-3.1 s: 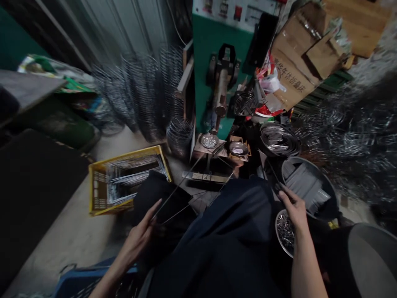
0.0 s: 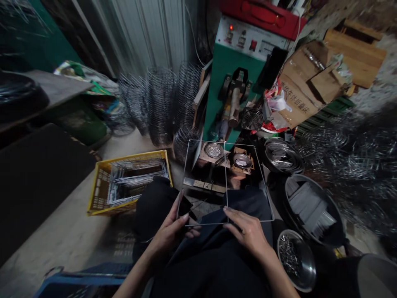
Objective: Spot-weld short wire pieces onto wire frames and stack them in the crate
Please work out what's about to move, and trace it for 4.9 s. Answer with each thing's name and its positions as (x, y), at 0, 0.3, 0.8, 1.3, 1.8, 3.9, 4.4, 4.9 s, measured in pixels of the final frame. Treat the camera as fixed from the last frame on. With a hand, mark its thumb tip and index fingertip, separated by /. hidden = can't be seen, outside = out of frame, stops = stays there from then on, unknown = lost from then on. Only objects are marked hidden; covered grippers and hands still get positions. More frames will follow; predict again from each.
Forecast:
rectangular wire frame: (225, 182) (226, 180) (226, 178) (222, 129) (222, 125) hidden (203, 191) (200, 188)
straight wire rod: (226, 180) (226, 179) (227, 175) (222, 127) (222, 123) hidden hidden hidden
left hand: (191, 215)/(180, 196) (191, 213)/(182, 195) (193, 208)/(183, 189) (199, 145)/(192, 134) (200, 140)/(193, 129) unknown
right hand: (227, 225)/(221, 210) (228, 222)/(222, 208) (228, 216)/(224, 201) (227, 150)/(229, 142) (228, 143)/(230, 135) (292, 244)/(291, 243) (291, 252)/(291, 248) (284, 221)/(285, 224)

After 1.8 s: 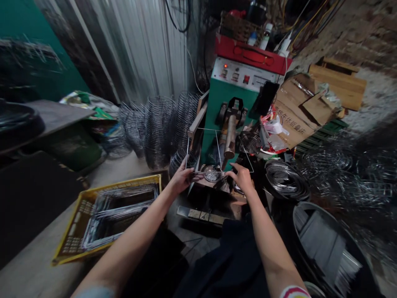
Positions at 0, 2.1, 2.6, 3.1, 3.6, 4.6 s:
rectangular wire frame: (220, 152) hidden (197, 238) (194, 233) (199, 227) (202, 211)
short wire piece: hidden hidden hidden (298, 270) (271, 240) (222, 185)
right hand: (226, 172)/(228, 163) outside outside (301, 275)/(303, 278) (300, 287)/(298, 294) (223, 185)/(223, 190)

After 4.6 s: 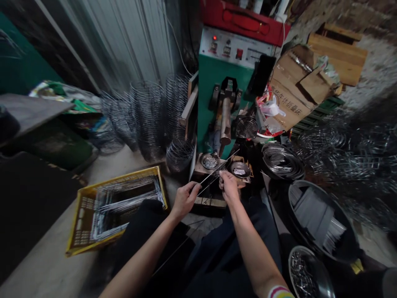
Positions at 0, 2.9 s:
rectangular wire frame: (202, 197) (187, 211)
left hand: (200, 185)/(201, 189) (186, 189)/(183, 193)
right hand: (220, 171)/(220, 176) (221, 215)/(223, 219)

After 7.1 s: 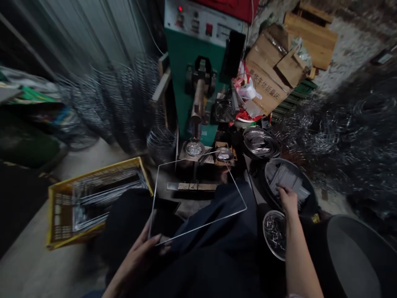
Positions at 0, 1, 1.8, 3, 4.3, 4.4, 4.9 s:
rectangular wire frame: (195, 195) (202, 191) (203, 191) (197, 187) (199, 178) (198, 177) (198, 166)
straight wire rod: hidden (192, 180) (201, 176) (196, 185) (199, 177) (199, 176) (199, 166)
left hand: (164, 236)/(154, 215) (168, 233)/(159, 212) (166, 236)/(160, 212) (157, 235)/(151, 209) (160, 227)/(153, 201) (160, 226)/(153, 200) (163, 206)/(156, 182)

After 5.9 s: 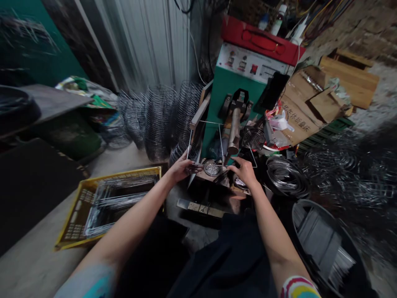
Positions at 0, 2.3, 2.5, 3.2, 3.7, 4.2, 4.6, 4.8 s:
rectangular wire frame: (221, 147) (227, 221) (226, 216) (216, 218) (208, 208) (210, 194) (214, 187) (214, 182)
short wire piece: hidden hidden hidden (274, 221) (224, 196) (221, 186) (223, 180) (224, 175)
left hand: (194, 164)/(192, 150) (220, 217)/(215, 220) (211, 213)/(210, 218) (215, 207)/(212, 214) (199, 214)/(201, 218) (200, 207)/(201, 212) (204, 200)/(206, 206) (206, 194)/(208, 199)
right hand: (227, 167)/(229, 158) outside (318, 288)/(317, 293) (274, 223)/(271, 222) (224, 195)/(223, 201) (222, 185)/(221, 191) (225, 180)/(223, 186) (226, 175)/(224, 181)

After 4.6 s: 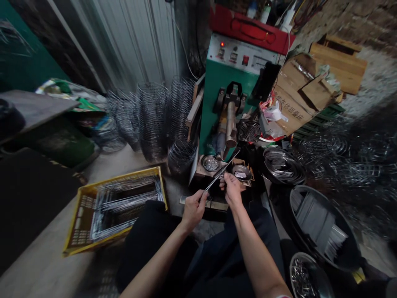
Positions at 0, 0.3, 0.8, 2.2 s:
rectangular wire frame: (215, 180) (215, 176) (214, 173) (220, 166)
short wire piece: (223, 173) (223, 168) (223, 163) (228, 161)
left hand: (207, 193)/(209, 198) (208, 188)/(211, 192) (208, 183)/(211, 187) (213, 171)/(215, 177)
right hand: (225, 173)/(224, 178) (225, 168)/(224, 174) (224, 164)/(224, 170) (231, 161)/(230, 167)

